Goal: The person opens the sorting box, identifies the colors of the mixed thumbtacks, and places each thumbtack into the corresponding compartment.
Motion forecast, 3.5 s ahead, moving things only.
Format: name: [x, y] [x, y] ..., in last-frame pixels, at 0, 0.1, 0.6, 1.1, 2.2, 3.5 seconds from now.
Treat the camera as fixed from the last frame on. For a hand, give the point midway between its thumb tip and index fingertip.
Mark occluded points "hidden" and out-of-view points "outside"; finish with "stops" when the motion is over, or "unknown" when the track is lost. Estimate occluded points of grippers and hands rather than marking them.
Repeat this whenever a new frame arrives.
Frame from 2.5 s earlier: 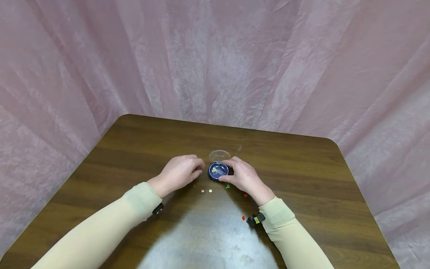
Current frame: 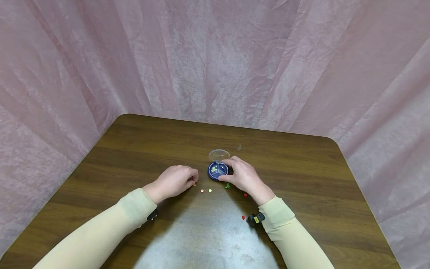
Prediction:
red thumbtack: [195, 185] [195, 184] hidden hidden [199, 164] hidden
left hand: [192, 182] [192, 181] [192, 183] [191, 183] [197, 165] unknown

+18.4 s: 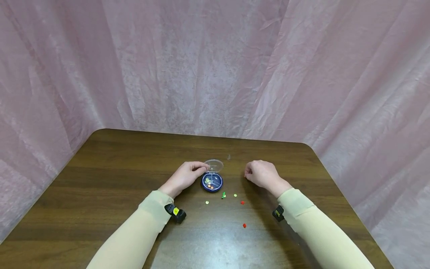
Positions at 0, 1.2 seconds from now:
right hand: [245, 175] [235, 161]

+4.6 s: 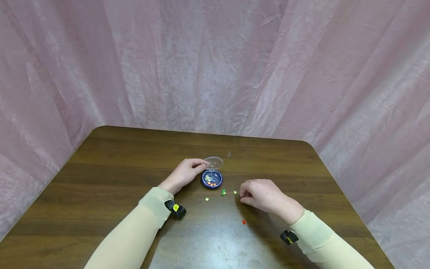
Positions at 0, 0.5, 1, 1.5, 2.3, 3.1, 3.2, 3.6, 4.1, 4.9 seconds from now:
red thumbtack: hidden hidden hidden hidden [241, 198] [235, 190] [233, 188] [234, 170] [236, 169] [219, 177]
right hand: [242, 199] [243, 197] [245, 197] [243, 196] [242, 196] [235, 190] [232, 189] [233, 173] [235, 173] [219, 177]

